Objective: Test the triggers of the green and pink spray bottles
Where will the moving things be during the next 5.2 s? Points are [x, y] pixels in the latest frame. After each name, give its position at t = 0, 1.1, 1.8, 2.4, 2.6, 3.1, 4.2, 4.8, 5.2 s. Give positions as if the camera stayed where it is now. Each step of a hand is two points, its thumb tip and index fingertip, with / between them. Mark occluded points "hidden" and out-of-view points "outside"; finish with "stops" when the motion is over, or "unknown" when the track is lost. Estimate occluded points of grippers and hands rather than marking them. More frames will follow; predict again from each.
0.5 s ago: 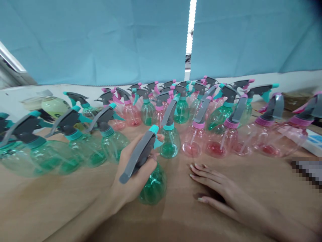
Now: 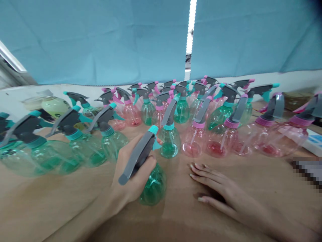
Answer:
green spray bottle with gray trigger head: [150, 177] [150, 177] [150, 177] [151, 176] [151, 176] [150, 179] [143, 174] [140, 143] [139, 139]
left hand: [153, 158]/[160, 147] [155, 156]/[159, 139] [157, 154]/[161, 139] [155, 153]/[158, 139] [155, 154]/[158, 144] [154, 153]/[158, 150] [120, 189]/[119, 164] [116, 194]/[121, 185] [116, 191]/[120, 184]

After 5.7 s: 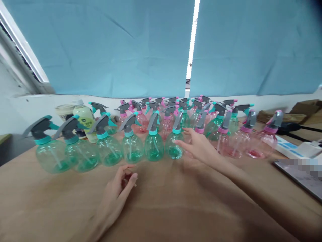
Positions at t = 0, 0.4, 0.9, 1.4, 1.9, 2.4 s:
green spray bottle with gray trigger head: [176, 138] [175, 141] [189, 182] [189, 177] [183, 169] hidden
left hand: [134, 175]/[134, 168] [145, 161]/[143, 157] [210, 163]/[198, 144] [192, 157]/[195, 150] [186, 156]/[187, 152] unknown
right hand: [176, 140]/[182, 129] [169, 143]/[179, 136] [177, 190]/[179, 172] [200, 190]/[192, 165] [201, 182]/[192, 174] [202, 182]/[191, 175]

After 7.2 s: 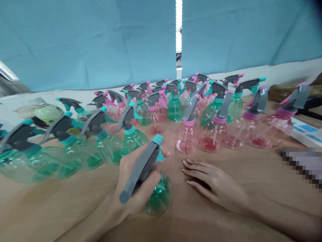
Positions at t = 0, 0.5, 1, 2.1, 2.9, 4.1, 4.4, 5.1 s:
green spray bottle with gray trigger head: [155, 186] [155, 185] hidden hidden [163, 184] stops

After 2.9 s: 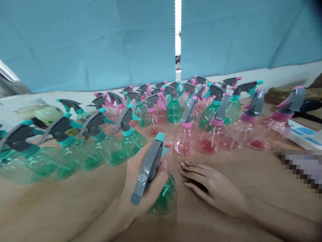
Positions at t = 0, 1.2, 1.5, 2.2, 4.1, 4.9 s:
right hand: [190, 185]/[180, 174] [191, 185]/[179, 176] [191, 185]/[181, 176] [191, 185]/[181, 176] [190, 185]/[180, 176] [144, 218]/[151, 170]

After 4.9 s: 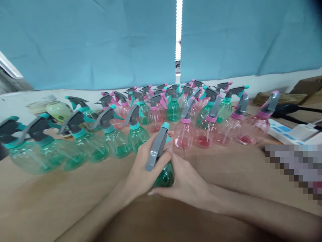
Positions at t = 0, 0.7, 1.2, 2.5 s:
green spray bottle with gray trigger head: [163, 167] [162, 158] [161, 138] [159, 130]
left hand: [170, 149]/[173, 145] [150, 164]/[146, 145] [139, 179]/[143, 171] [142, 179]/[147, 175]
right hand: [151, 193]/[156, 157] [156, 179]/[160, 142] [157, 150]/[161, 130] [195, 135]/[196, 125]

